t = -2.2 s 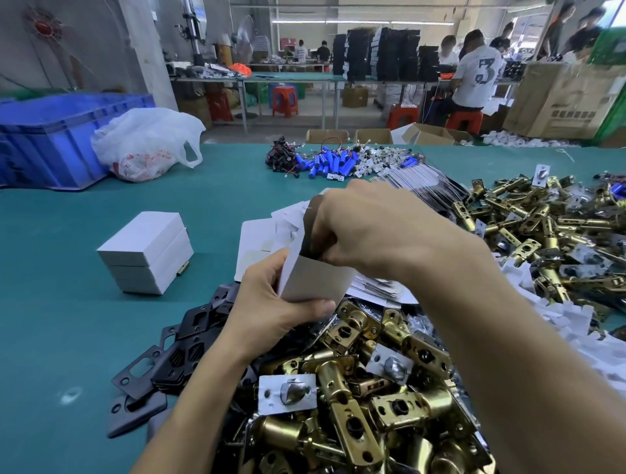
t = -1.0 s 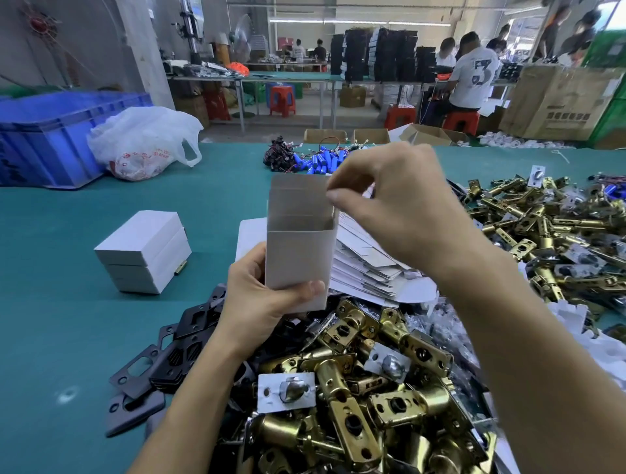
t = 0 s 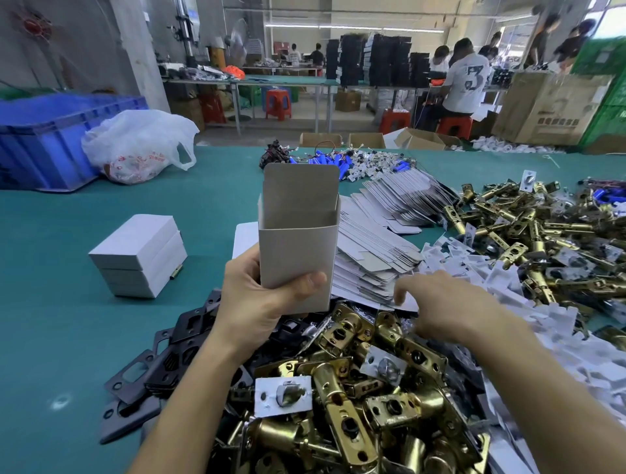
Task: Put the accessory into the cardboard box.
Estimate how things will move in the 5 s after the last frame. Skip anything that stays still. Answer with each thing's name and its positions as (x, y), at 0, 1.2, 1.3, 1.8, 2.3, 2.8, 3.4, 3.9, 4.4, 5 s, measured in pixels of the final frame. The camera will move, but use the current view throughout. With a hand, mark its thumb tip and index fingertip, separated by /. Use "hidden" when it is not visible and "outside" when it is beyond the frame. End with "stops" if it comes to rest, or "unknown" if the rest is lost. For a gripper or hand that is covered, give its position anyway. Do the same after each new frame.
white cardboard box: (298, 252) (311, 267) (309, 267) (305, 266) (304, 263) (299, 262) (308, 270) (301, 266) (299, 262) (306, 253)
small clear bag of screws: hidden (309, 213) (307, 214) (293, 225) (288, 218) (276, 232) hidden hidden hidden hidden
left hand: (321, 281)/(314, 253) (335, 294)/(328, 264) (338, 293)/(327, 266) (334, 289)/(323, 266) (326, 287)/(312, 256) (327, 284)/(314, 263) (335, 294)/(321, 264) (331, 289)/(317, 265) (327, 284)/(318, 257) (311, 257)/(318, 227)
right hand: (416, 324)/(393, 299) (314, 172)/(315, 167) (308, 174)/(313, 171) (296, 203)/(295, 205) (283, 212)/(301, 211) (278, 220)/(297, 253) (312, 229)/(295, 231) (288, 227)/(275, 223) (289, 246)/(281, 232) (337, 235)/(336, 190)

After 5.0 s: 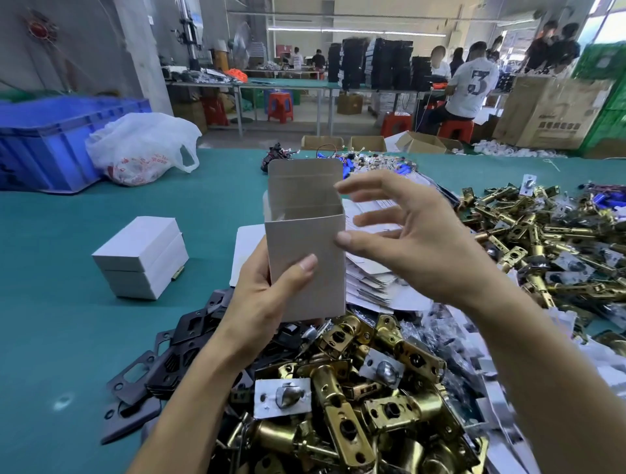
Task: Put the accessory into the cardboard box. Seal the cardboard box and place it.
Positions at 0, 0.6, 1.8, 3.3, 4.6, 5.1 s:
white cardboard box: (306, 256) (330, 273) (346, 291) (337, 290) stops
left hand: (311, 261)/(318, 231) (331, 250)/(314, 205) (351, 276)/(325, 244) (347, 264)/(318, 222) (340, 264)/(317, 219) (310, 226)/(324, 230)
right hand: (337, 238)/(336, 194) (339, 255)/(325, 220) (358, 236)/(366, 223) (339, 240)/(341, 230) (331, 230)/(328, 223) (344, 256)/(339, 222)

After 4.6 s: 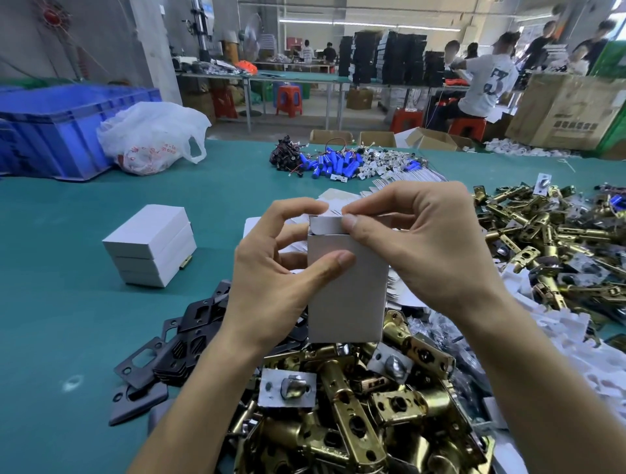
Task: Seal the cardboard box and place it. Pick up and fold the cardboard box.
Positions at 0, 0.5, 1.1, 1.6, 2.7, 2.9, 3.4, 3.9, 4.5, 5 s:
white cardboard box: (347, 281) (350, 281) (353, 287) (365, 237) (194, 264) (198, 262) (203, 260) (206, 273) stops
white folding carton: hidden hidden hidden hidden (349, 233) (349, 233) (349, 233) (340, 240) (338, 245) (327, 238)
left hand: (352, 256)/(330, 209) (322, 216)/(336, 221) (351, 255)/(354, 225) (316, 212)/(307, 210) (181, 268)/(161, 267) (196, 268)/(160, 275) (221, 275)/(194, 265) (276, 250)/(268, 248) (330, 262)/(318, 254) (341, 248)/(326, 254)
right hand: (343, 221)/(341, 214) (356, 248)/(352, 212) (360, 253)/(352, 231) (364, 263)/(383, 223) (397, 276)/(391, 266) (360, 267)/(366, 241) (354, 255)/(359, 257) (349, 262)/(357, 248) (347, 279)/(346, 245) (355, 256)/(358, 266)

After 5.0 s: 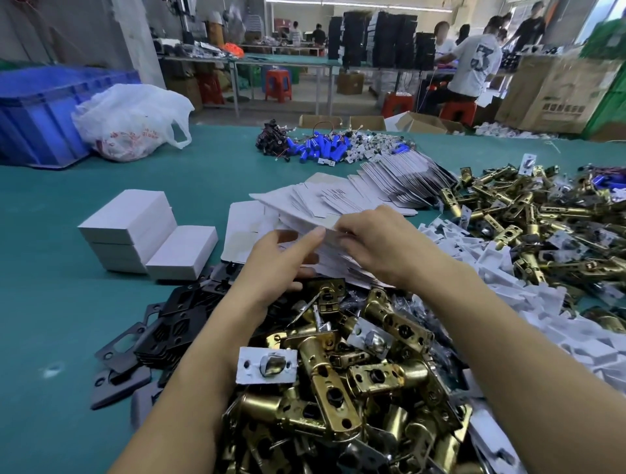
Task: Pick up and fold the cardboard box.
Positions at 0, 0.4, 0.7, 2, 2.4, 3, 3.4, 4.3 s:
white folding carton: (305, 215) (289, 236) (294, 225) (270, 264) (265, 271) (280, 251) (313, 259) (289, 185)
left hand: (323, 228)/(310, 235) (293, 241)/(303, 238) (292, 218)/(306, 214) unknown
right hand: (338, 236)/(341, 246) (334, 247)/(334, 245) (356, 268)/(351, 208) (311, 290)/(286, 259) (287, 314)/(274, 251) (320, 258)/(303, 236) (326, 262)/(315, 200) (309, 271)/(304, 186)

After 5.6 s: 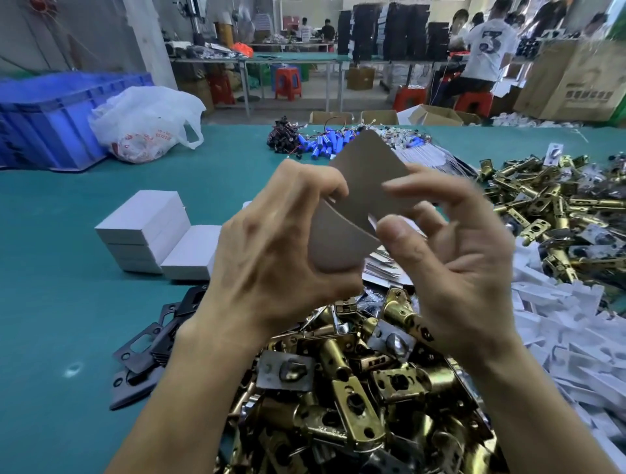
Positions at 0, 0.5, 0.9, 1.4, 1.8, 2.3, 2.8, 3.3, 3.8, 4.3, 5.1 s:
white folding carton: (350, 215) (344, 243) (349, 242) (353, 241) (353, 244) (340, 235) (332, 228) (336, 227) (323, 228) (334, 230) (361, 193)
left hand: (365, 262)/(341, 188) (361, 280)/(337, 190) (372, 280)/(341, 185) (374, 290)/(353, 176) (375, 287)/(359, 181) (359, 269)/(343, 185) (352, 264)/(337, 179) (360, 269)/(339, 173) (360, 258)/(333, 183) (373, 257)/(338, 184) (369, 186)/(321, 187)
right hand: (380, 214)/(394, 182) (365, 242)/(362, 220) (367, 233)/(383, 226) (372, 219)/(375, 212) (375, 223)/(370, 215) (371, 234)/(374, 226) (375, 228)/(374, 211) (382, 226)/(376, 213) (356, 246)/(357, 228) (351, 239)/(339, 207) (397, 223)/(411, 160)

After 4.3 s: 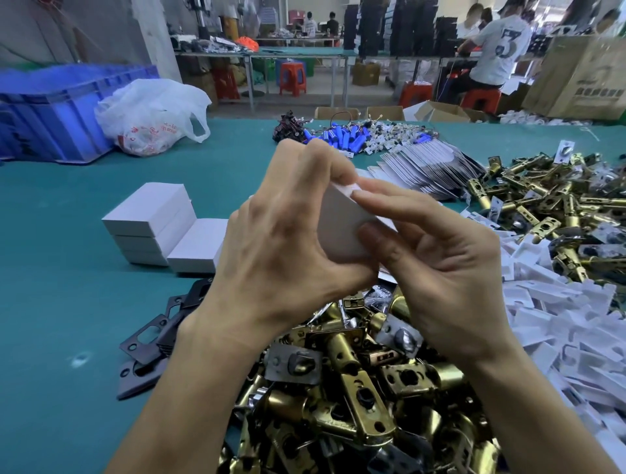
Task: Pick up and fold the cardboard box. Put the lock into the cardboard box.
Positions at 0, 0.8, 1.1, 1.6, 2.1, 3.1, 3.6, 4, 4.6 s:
white folding carton: (346, 223) (374, 185) (323, 179) (355, 202) (362, 238) (326, 207) (344, 224) (366, 228) (347, 227)
brass door latch: (404, 306) (404, 306) (404, 306) (404, 306) (404, 306) (404, 306) (423, 315) (454, 219) (425, 128)
left hand: (385, 250)/(352, 176) (384, 177)/(334, 178) (379, 210)/(352, 210) (375, 229)/(357, 205) (386, 248)/(355, 200) (363, 210)/(324, 184) (353, 248)/(345, 200) (369, 279)/(371, 234) (354, 279)/(349, 226)
right hand: (362, 232)/(351, 199) (409, 216)/(425, 152) (370, 273)/(380, 227) (356, 267)/(354, 228) (352, 263)/(339, 268) (387, 308)/(374, 263) (409, 338)/(413, 293) (461, 227)/(471, 215) (441, 84)/(465, 29)

